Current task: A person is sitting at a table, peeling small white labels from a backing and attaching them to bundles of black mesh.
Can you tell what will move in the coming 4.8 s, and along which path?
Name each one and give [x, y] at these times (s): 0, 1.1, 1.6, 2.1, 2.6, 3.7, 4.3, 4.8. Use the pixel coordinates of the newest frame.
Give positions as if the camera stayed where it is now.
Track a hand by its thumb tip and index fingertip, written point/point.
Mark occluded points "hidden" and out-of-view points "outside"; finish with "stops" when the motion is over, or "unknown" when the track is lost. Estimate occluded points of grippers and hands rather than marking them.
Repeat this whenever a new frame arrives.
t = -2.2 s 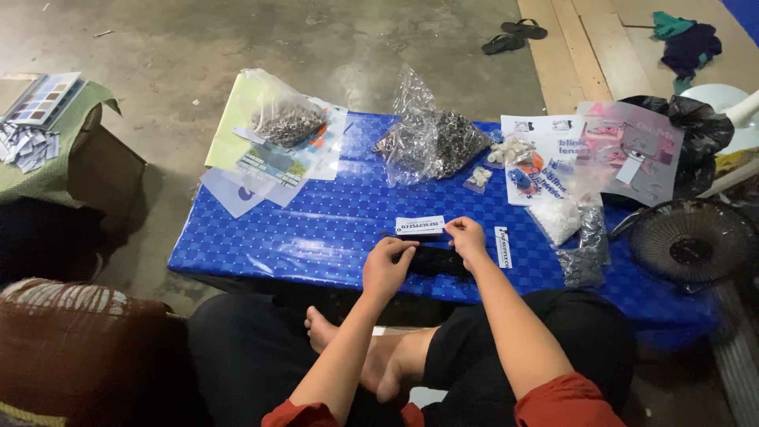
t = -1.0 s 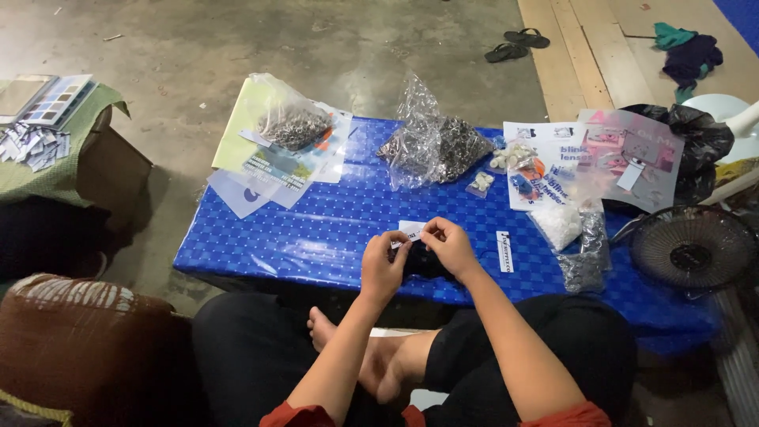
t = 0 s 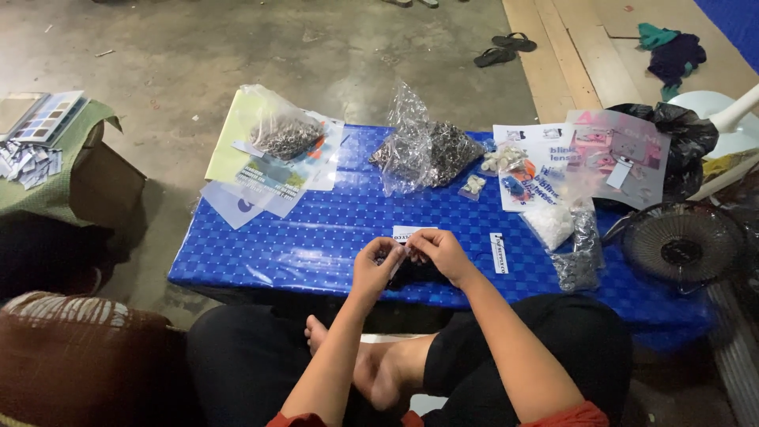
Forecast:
white printed label tag: [397, 260] [406, 273] [413, 277] [408, 268] [405, 256] [384, 241] [422, 274] [416, 259]
left hand: [403, 249]/[400, 247] [412, 253]/[405, 256] [412, 251]/[408, 255] [407, 245]/[407, 246] [408, 249]/[406, 233] [389, 249]/[386, 238] [413, 276]/[419, 273] [425, 268]/[422, 249]
right hand: [408, 238]/[404, 246] [409, 243]/[408, 247] [458, 207]/[457, 208] [476, 208]/[473, 210] [437, 235]/[433, 232] [421, 257]/[416, 258] [424, 258]/[424, 261] [418, 263]/[411, 258]

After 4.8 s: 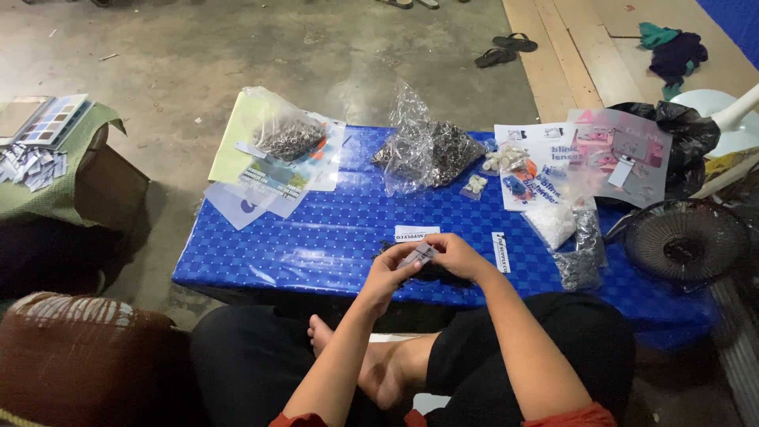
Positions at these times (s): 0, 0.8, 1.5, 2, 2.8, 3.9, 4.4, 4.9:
white printed label tag: [416, 255] [416, 242] [507, 241] [519, 252] stops
left hand: [426, 264]/[423, 245] [421, 252]/[418, 250] [411, 273]/[418, 267] [390, 269]/[391, 264] [394, 269]/[396, 264] [388, 249]/[390, 250] [391, 245]/[392, 247] [414, 260]/[411, 263]
right hand: [418, 260]/[412, 255] [418, 233]/[422, 234] [507, 232]/[506, 226] [457, 233]/[453, 232] [422, 254]/[422, 254] [434, 262]/[441, 260] [415, 254]/[411, 251] [449, 222]/[445, 219]

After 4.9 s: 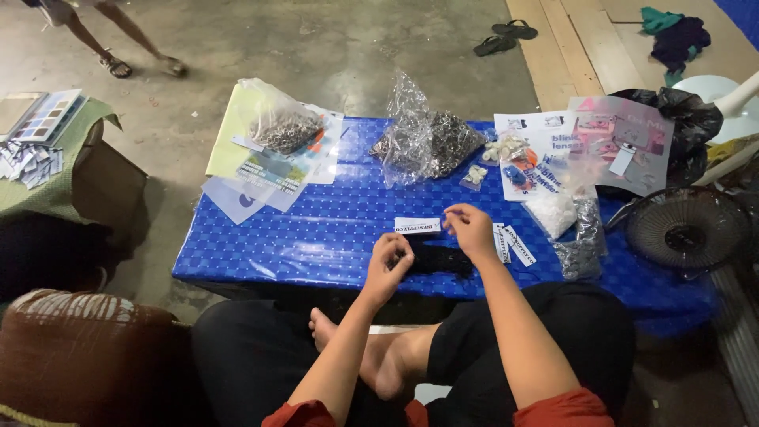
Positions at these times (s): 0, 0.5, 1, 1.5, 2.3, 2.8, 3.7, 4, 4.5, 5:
white printed label tag: hidden [423, 224] [423, 224] [429, 222] [426, 224] [413, 226] [405, 258] [405, 260] [411, 277] [403, 278]
left hand: [413, 255]/[410, 258] [413, 239]/[419, 234] [414, 231]/[419, 223] [416, 227]/[419, 226] [411, 232]/[415, 226] [414, 239]/[408, 218] [413, 268]/[405, 246] [413, 268]/[409, 250] [410, 257]/[413, 250] [401, 253]/[403, 251]
right hand: [449, 216]/[444, 213] [452, 209]/[452, 204] [452, 210]/[452, 204] [452, 210]/[451, 205] [450, 212]/[448, 208] [448, 214]/[448, 206] [413, 245]/[415, 247] [413, 249]/[411, 246] [412, 253]/[411, 253] [410, 254]/[410, 254]

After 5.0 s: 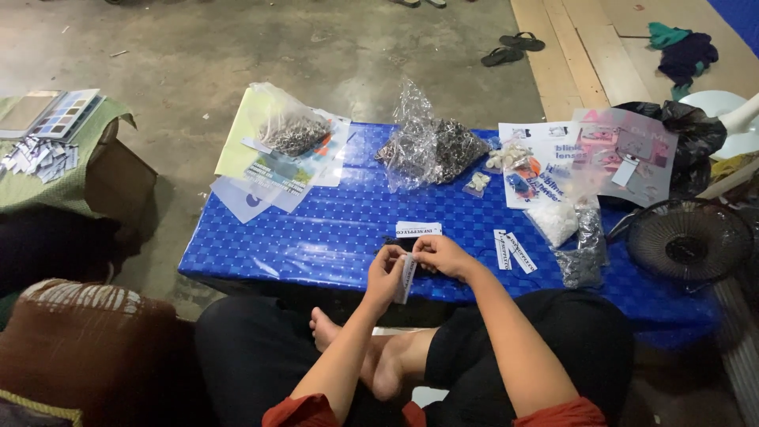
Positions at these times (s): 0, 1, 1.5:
white printed label tag: [404, 279] [416, 255] [443, 239]
left hand: [404, 256]/[406, 253] [359, 244]/[359, 244] [370, 250]/[372, 249]
right hand: [412, 257]/[412, 257] [432, 238]/[432, 241] [453, 221]/[451, 212]

